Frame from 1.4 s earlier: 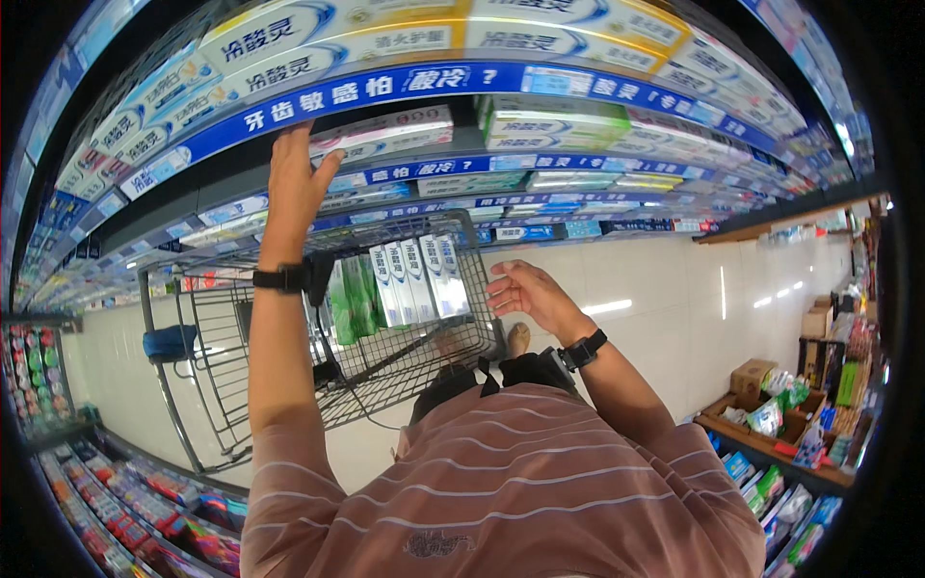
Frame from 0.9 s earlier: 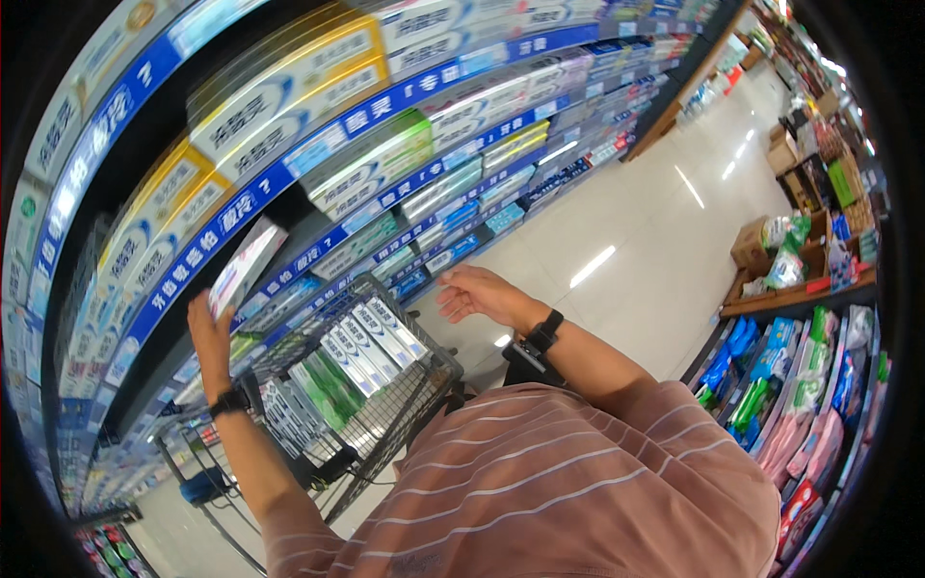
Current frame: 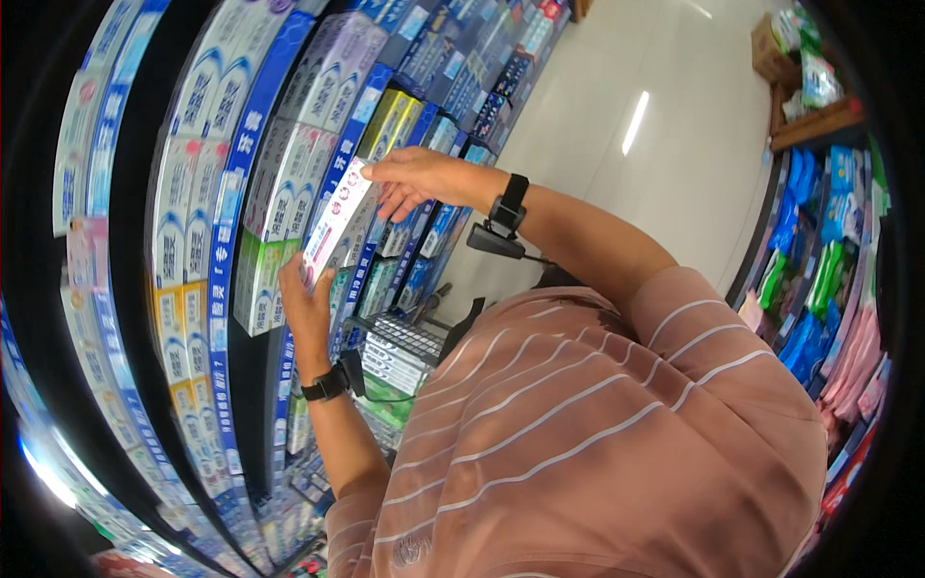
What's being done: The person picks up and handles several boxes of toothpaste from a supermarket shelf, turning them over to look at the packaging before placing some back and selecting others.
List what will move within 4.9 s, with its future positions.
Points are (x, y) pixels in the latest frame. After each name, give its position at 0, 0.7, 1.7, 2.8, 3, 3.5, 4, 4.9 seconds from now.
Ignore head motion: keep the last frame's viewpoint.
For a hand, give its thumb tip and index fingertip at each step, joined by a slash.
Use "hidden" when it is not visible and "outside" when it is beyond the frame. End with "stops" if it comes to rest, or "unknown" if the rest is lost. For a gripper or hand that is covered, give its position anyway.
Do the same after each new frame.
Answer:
white and pink toothpaste box: (337, 217) (392, 176) (416, 183) (381, 175) (376, 179) (367, 176) (364, 176) (408, 161)
left hand: (327, 269)/(303, 252) (340, 215)/(317, 197) (256, 145)/(227, 153) (300, 184)/(262, 174) (299, 185)/(260, 171) (290, 183)/(265, 179) (285, 185)/(259, 180) (294, 87)/(271, 90)
right hand: (367, 168)/(373, 180) (419, 145)/(419, 152) (460, 150)/(457, 156) (427, 131)/(427, 140) (418, 132)/(420, 141) (411, 127)/(412, 137) (409, 129)/(409, 138) (453, 132)/(451, 142)

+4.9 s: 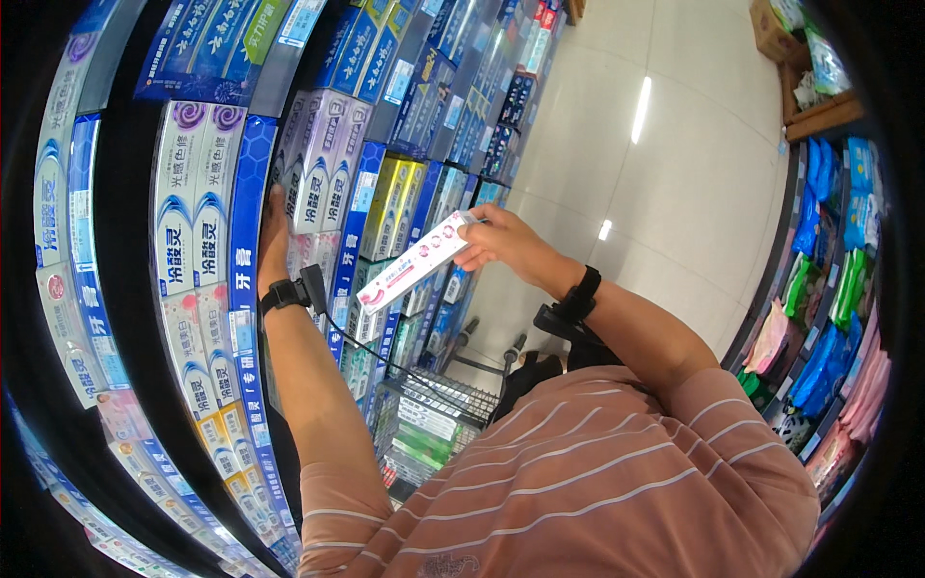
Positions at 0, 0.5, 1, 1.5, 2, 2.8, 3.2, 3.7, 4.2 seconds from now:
white and pink toothpaste box: (418, 262) (401, 254) (388, 256) (359, 257) (326, 252) (314, 261) (308, 252) (309, 262) (309, 262)
left hand: (279, 183)/(255, 183) (285, 225)/(252, 222) (287, 255)/(266, 242) (282, 270)/(262, 267) (315, 299)/(280, 283) (303, 303)/(278, 292) (302, 297)/(280, 292) (276, 298)/(263, 301) (323, 323)/(296, 317)
right hand: (462, 224)/(460, 225) (443, 212)/(440, 215) (422, 214)/(422, 216) (388, 215)/(387, 220) (321, 231)/(329, 232) (324, 213)/(331, 212) (333, 221)/(341, 223) (320, 225)/(320, 213) (275, 244)/(276, 225)

